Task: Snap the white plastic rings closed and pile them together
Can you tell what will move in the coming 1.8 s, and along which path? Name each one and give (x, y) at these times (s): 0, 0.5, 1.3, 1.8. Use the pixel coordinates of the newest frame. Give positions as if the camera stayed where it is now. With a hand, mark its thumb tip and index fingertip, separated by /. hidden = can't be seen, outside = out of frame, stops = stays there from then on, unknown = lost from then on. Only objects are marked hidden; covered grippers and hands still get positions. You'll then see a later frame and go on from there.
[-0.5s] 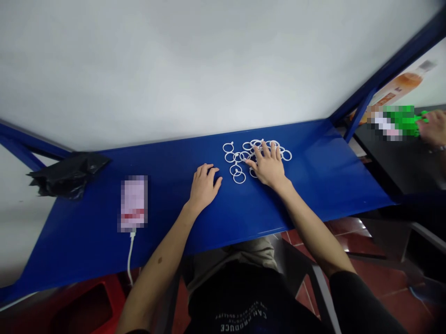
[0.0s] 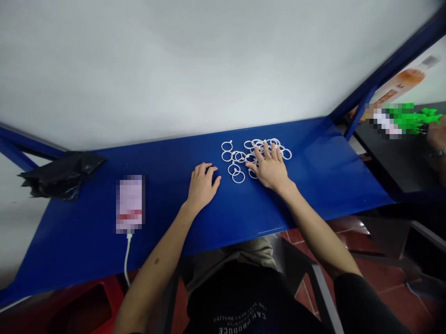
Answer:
left hand: (219, 176)/(217, 169) (218, 177)/(217, 170) (217, 177)/(216, 169) (232, 183)/(233, 174)

